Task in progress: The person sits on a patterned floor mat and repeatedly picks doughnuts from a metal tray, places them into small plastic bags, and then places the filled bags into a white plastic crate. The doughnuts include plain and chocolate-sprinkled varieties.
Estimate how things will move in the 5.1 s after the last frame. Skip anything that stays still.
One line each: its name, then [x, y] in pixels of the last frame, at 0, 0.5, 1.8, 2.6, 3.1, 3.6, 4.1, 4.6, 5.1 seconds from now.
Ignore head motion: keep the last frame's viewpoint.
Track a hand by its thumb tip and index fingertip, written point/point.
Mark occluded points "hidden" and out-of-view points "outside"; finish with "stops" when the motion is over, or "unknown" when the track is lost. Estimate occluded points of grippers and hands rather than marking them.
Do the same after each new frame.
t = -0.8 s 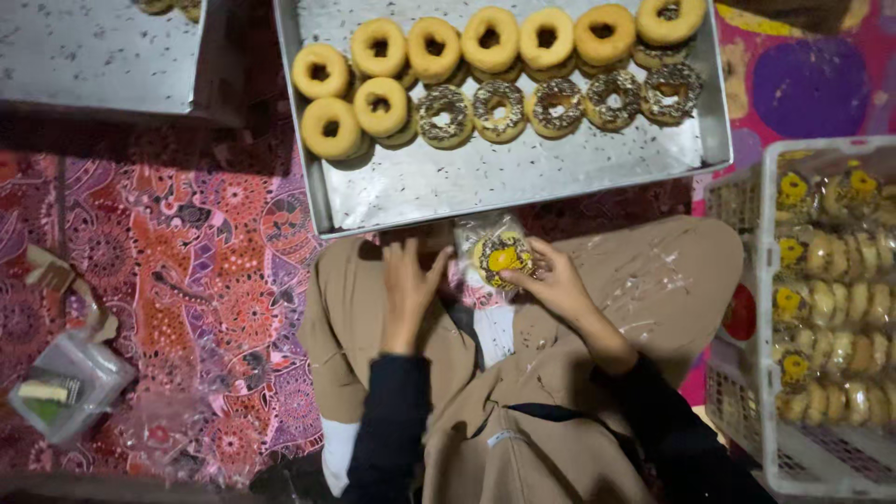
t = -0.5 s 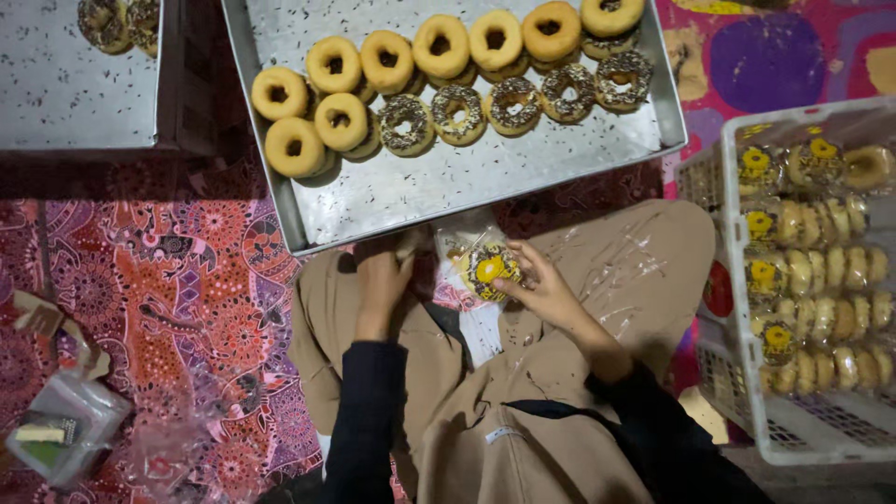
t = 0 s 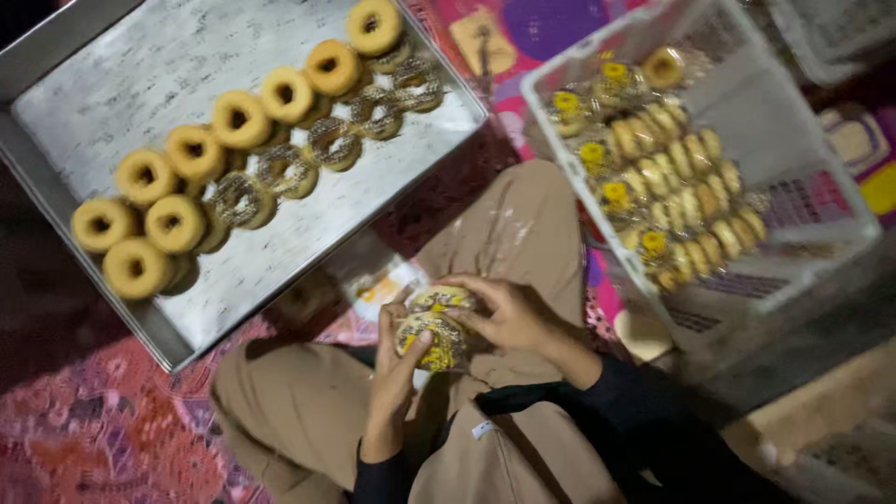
bagged sprinkled doughnut: [441, 300] [554, 306] [442, 346] [575, 214] [658, 132] stops
bagged sprinkled doughnut: [431, 342] hidden [425, 371] [556, 229] [635, 144] stops
clear plastic bag with yellow logo: hidden hidden hidden hidden [363, 303] [359, 366] [385, 392] [348, 289] [234, 414]
left hand: [421, 331]/[408, 297] [495, 347]/[489, 304] [412, 351]/[419, 328] [325, 337]/[331, 322] [360, 314]/[353, 311] [337, 372]/[323, 361] [357, 358]/[383, 348] [425, 355]/[403, 321] [196, 435]/[200, 417]
right hand: [453, 304]/[445, 273] [547, 331]/[565, 263] [462, 393]/[441, 311] [693, 86]/[708, 76] [355, 284]/[358, 265] [375, 345]/[357, 337] [387, 414]/[365, 383] [381, 333]/[356, 312] [193, 255]/[122, 228]

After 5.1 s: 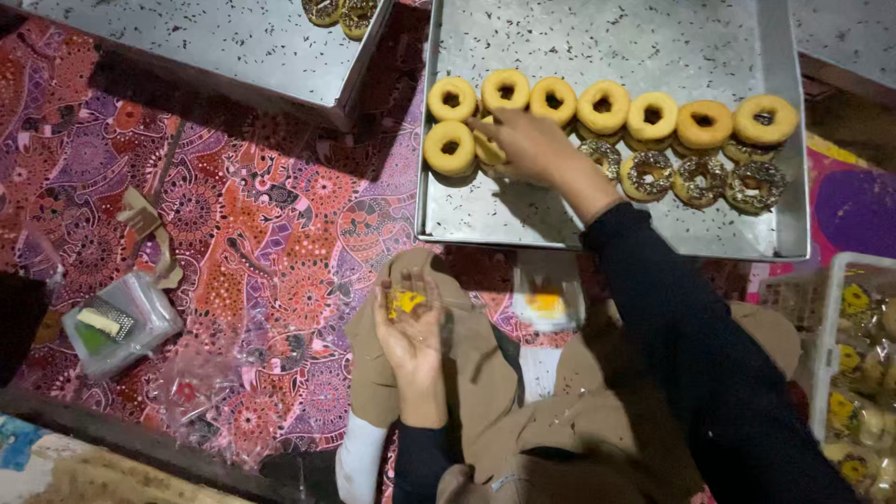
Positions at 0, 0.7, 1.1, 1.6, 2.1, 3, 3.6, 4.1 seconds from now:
clear plastic bag with yellow logo: [407, 301] [516, 313] [573, 381] [629, 381] [505, 302] hidden hidden hidden
doughnut with plain side up: [490, 143] [519, 313] [555, 363] [600, 364] [492, 306] hidden hidden hidden
clear plastic bag with yellow logo: hidden hidden hidden hidden hidden [548, 304] [479, 281] [389, 280]
doughnut with plain side up: [449, 147] [449, 147] [449, 147] [449, 147] [449, 147] [449, 147] [449, 147] [492, 195]
left hand: [376, 293]/[386, 284] [476, 298]/[491, 261] [534, 355]/[542, 329] [621, 423]/[628, 407] [485, 291]/[480, 290] [518, 282]/[505, 283] [445, 278]/[462, 280] [351, 277]/[383, 258]
right hand: [491, 174]/[474, 122] [540, 344]/[552, 303] [582, 400]/[574, 384] [622, 438]/[628, 423] [526, 312]/[523, 296] [549, 266]/[550, 242] [490, 359]/[468, 295] [487, 233]/[493, 156]

